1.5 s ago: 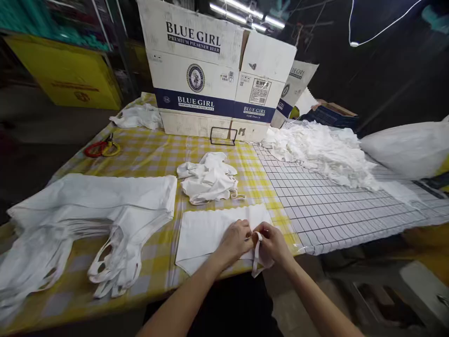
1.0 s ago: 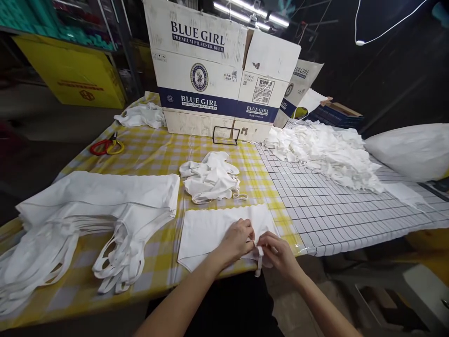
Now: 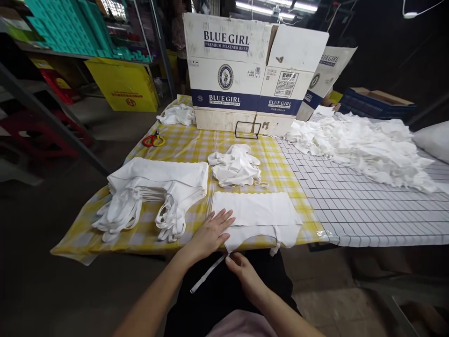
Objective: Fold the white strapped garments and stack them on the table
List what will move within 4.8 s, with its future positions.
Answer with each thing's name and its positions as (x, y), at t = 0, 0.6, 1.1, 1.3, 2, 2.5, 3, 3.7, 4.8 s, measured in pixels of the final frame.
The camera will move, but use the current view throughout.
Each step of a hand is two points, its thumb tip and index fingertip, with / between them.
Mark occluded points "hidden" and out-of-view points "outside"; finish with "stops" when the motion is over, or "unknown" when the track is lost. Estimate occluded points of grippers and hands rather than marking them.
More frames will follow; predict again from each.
white strapped garment: (254, 218) (252, 220) (249, 225) (249, 228) (250, 220) (249, 217) (251, 216) (252, 210) (252, 207)
left hand: (228, 234)/(237, 219) (228, 233)/(237, 220) (246, 275)/(257, 245) (281, 330)/(289, 322) (253, 274)/(253, 282) (239, 267)/(245, 250) (238, 256)/(244, 260) (238, 225)/(241, 222) (239, 216)/(239, 221)
right hand: (227, 259)/(222, 256) (284, 334)/(276, 329) outside/(275, 335) (282, 298)/(260, 284) (267, 239)/(256, 246) (265, 235)/(264, 251) (246, 253)/(248, 261) (249, 220)/(247, 225) (251, 218)/(248, 224)

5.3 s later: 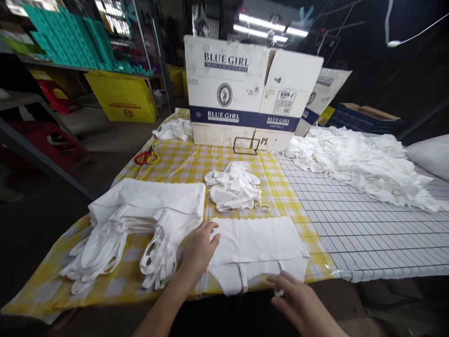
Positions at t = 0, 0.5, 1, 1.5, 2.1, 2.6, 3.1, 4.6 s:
white strapped garment: (257, 250) (256, 248) (255, 249) (263, 251) (274, 261) (260, 336) outside hidden
left hand: (217, 237)/(219, 229) (213, 229)/(208, 232) (211, 227)/(209, 230) (211, 228)/(211, 227) (216, 232)/(217, 224) (120, 275)/(126, 259) outside unknown
right hand: (279, 298)/(267, 279) (345, 239)/(343, 235) (290, 223)/(295, 226) (292, 226)/(295, 229) (314, 226)/(310, 234) (337, 243)/(328, 254) (192, 251)/(206, 261) (133, 223)/(185, 229)

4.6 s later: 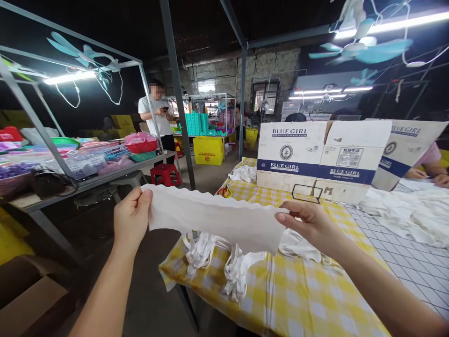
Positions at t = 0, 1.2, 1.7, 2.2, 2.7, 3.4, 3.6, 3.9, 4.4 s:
white strapped garment: (214, 220) (239, 228) (242, 223) (238, 220) stops
white strapped garment: hidden (303, 230) (297, 236) (296, 235) (321, 228) (328, 296) (322, 297) (320, 299) (337, 280)
left hand: (150, 195)/(149, 206) (213, 204)/(210, 207) (239, 215)/(240, 204) (270, 243)/(276, 226) unknown
right hand: (279, 216)/(291, 228) (267, 223)/(268, 225) (290, 228)/(288, 219) (301, 233)/(298, 222) (345, 213)/(339, 210) (398, 311)/(385, 306) (343, 278)/(333, 269) (343, 274)/(339, 275) (356, 305)/(350, 327)

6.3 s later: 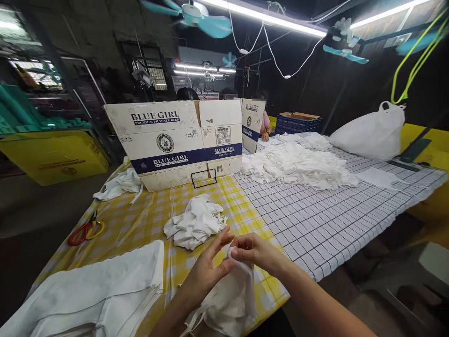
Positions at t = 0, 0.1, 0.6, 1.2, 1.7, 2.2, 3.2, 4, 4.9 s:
white strapped garment: (228, 298) (230, 295) (232, 284) (162, 301) (176, 329) (170, 313) (204, 257) (206, 318) outside
left hand: (234, 257)/(230, 229) (240, 259)/(243, 243) (227, 254)/(230, 245) (94, 257)/(105, 273) (183, 291)/(182, 304) (138, 272)/(139, 285) (118, 254)/(116, 267) unknown
right hand: (233, 252)/(235, 258) (232, 251)/(232, 250) (234, 256)/(237, 259) (263, 265)/(266, 271) (205, 292)/(198, 287) (226, 301)/(225, 290) (258, 224)/(261, 225) unknown

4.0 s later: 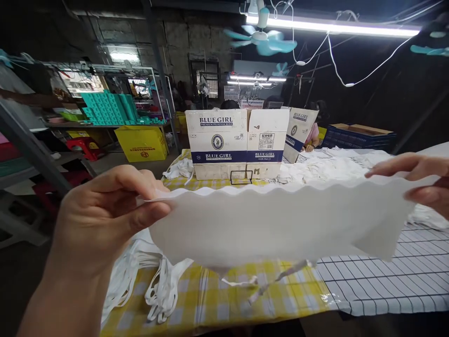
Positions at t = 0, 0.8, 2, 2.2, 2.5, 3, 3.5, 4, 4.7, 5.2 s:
white strapped garment: (277, 225) (272, 298) (249, 268) (250, 268) (249, 260) (244, 258) stops
left hand: (169, 209)/(152, 197) (190, 272)/(181, 274) (220, 248)/(218, 237) (215, 247)/(211, 249) (215, 241)/(213, 245) (265, 261)/(269, 244) (279, 279)/(286, 263) (280, 283)/(287, 267) stops

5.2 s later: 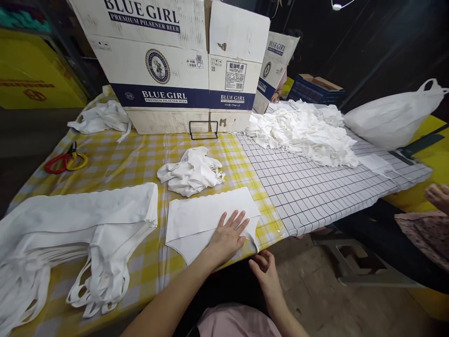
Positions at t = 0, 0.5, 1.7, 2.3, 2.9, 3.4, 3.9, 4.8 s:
left hand: (243, 236)/(250, 220) (244, 236)/(250, 221) (246, 237)/(250, 221) (245, 237)/(250, 221) (244, 235)/(250, 220) (258, 234)/(262, 239) (249, 240)/(248, 251) (231, 219)/(234, 220)

